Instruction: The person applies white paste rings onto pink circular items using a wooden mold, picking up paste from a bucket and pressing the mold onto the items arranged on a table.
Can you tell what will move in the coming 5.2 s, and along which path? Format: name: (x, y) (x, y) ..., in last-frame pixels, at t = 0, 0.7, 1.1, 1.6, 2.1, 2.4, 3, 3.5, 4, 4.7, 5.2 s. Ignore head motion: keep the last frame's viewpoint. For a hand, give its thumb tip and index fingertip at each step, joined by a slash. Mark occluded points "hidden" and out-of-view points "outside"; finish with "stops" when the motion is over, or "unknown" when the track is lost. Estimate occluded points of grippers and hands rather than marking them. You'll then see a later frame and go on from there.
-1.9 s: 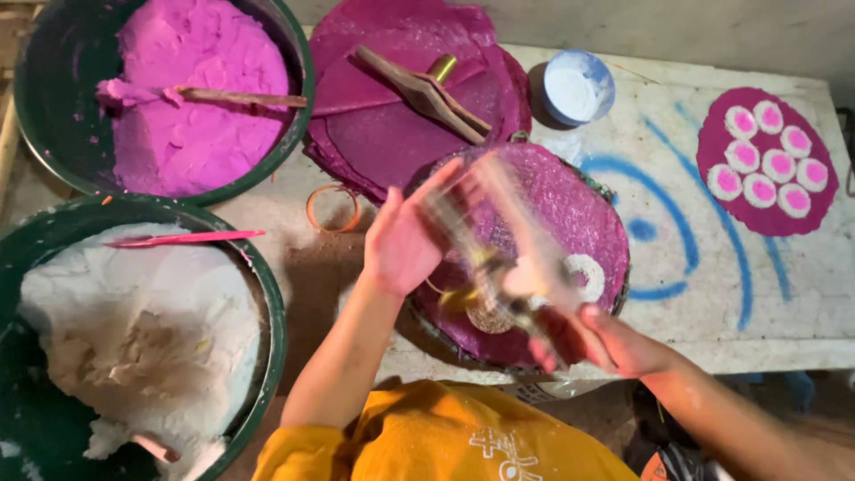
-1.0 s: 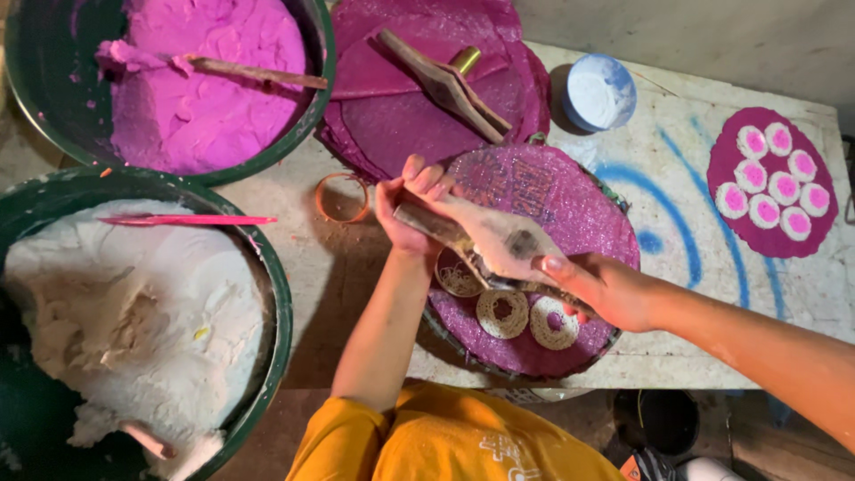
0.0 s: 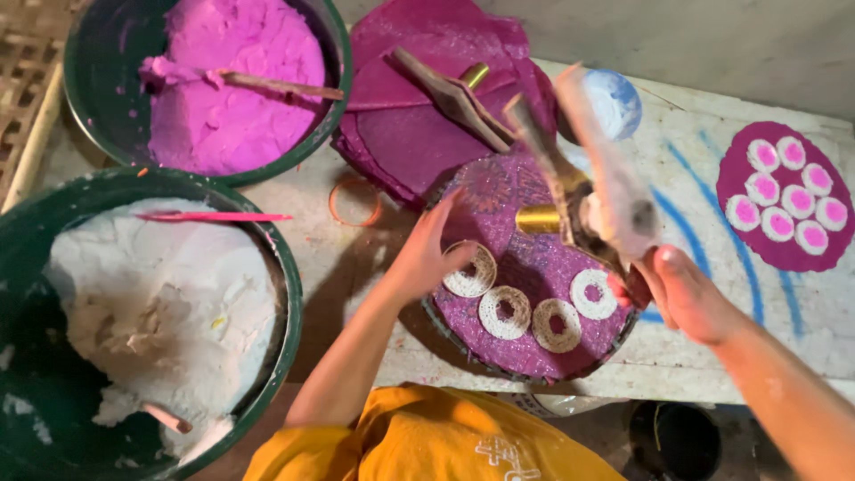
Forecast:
wooden press mold with brass nozzle: (601, 214) (671, 263) (536, 224) (495, 197) (482, 188) (510, 192) (633, 230) (676, 277) (697, 294) (716, 312) (695, 294)
thin pale guide ring: (468, 267) (481, 221) (476, 226) (476, 226) (476, 226) (476, 226) (485, 225) (500, 228) (502, 227) (483, 261) (483, 261)
round tray with purple mat: (532, 267) (532, 267) (532, 267) (532, 267) (532, 267) (532, 267) (532, 267) (532, 267) (532, 267) (532, 267) (536, 284)
left hand: (474, 247)/(461, 186) (484, 245)/(470, 173) (423, 125)/(475, 130) (394, 134)/(418, 146) (386, 122)/(406, 138) (418, 132)/(434, 145) (455, 251)/(468, 228) (477, 250)/(491, 229) (510, 252)/(486, 183) (496, 191)/(488, 175) (449, 274)/(444, 241)
right hand: (667, 251)/(607, 267) (734, 316)/(624, 297) (587, 228)/(568, 274) (534, 198)/(560, 245) (516, 198)/(540, 240) (546, 197)/(567, 235) (676, 276)/(615, 274) (714, 327)/(642, 327) (727, 346)/(646, 332) (700, 345)/(678, 387) (705, 323)/(649, 352)

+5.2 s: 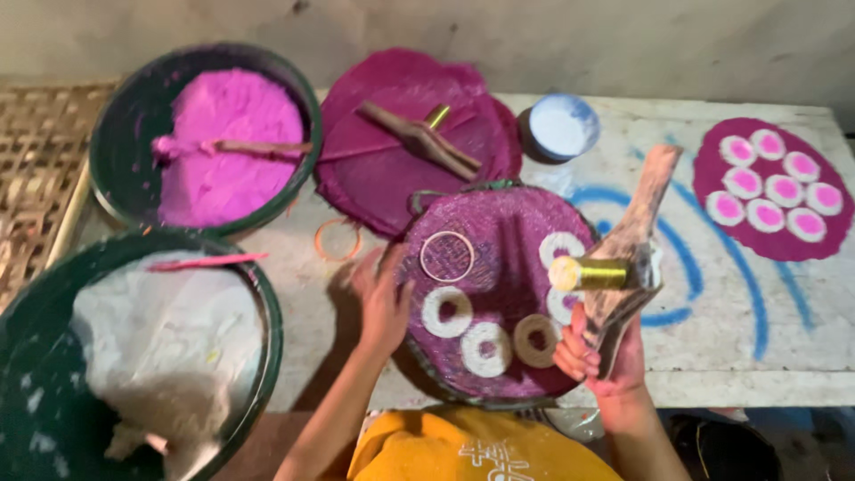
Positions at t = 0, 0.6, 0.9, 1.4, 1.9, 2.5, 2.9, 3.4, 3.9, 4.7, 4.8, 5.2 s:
wooden press mold with brass nozzle: (620, 271) (530, 256) (444, 246) (444, 245) (470, 225) (548, 214) (470, 433) outside (108, 438) (18, 408) outside outside
thin pale guide ring: (446, 257) (446, 257) (446, 257) (446, 257) (446, 257) (448, 272) (444, 278) (444, 278) (444, 278) hidden hidden hidden
round tray with purple mat: (505, 291) (501, 285) (488, 271) stops
short wooden white-paste spatula: (155, 442) (155, 442) (155, 442) (155, 442) (155, 442) (155, 442) (155, 442) (155, 442) (155, 442) (155, 442) (155, 442) (114, 417)
left hand: (410, 287)/(402, 257) (413, 260)/(415, 226) (347, 191)/(365, 214) (362, 205)/(371, 227) (406, 227)/(439, 229) (446, 291)/(461, 266) (458, 398)/(479, 367) outside/(355, 460) (127, 472)/(173, 429) (105, 432)/(112, 377) (91, 437)/(89, 377) outside
right hand: (638, 299)/(584, 333) (558, 271)/(531, 314) (479, 247)/(500, 282) (473, 250)/(506, 263) (505, 236)/(508, 244) (587, 244)/(561, 268) (541, 475)/(531, 395) outside (221, 297)/(181, 296) (107, 334)/(9, 396) (91, 327)/outside (149, 406)/(132, 382)

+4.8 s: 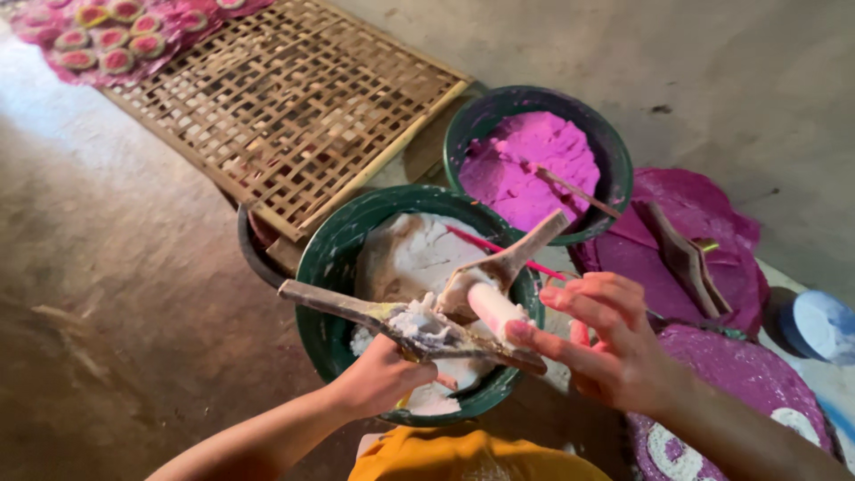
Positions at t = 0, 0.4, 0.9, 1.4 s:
wooden press mold with brass nozzle: (427, 323) (312, 286) (315, 297) (316, 295)
short wooden white-paste spatula: (445, 381) (407, 351) (408, 319) (486, 382)
left hand: (435, 370)/(455, 324) (342, 280)/(314, 253) (342, 281)/(300, 250) (338, 278)/(304, 255)
right hand: (572, 319)/(512, 324) (431, 360)/(426, 331) (438, 319)/(423, 315) (529, 389)/(487, 376)

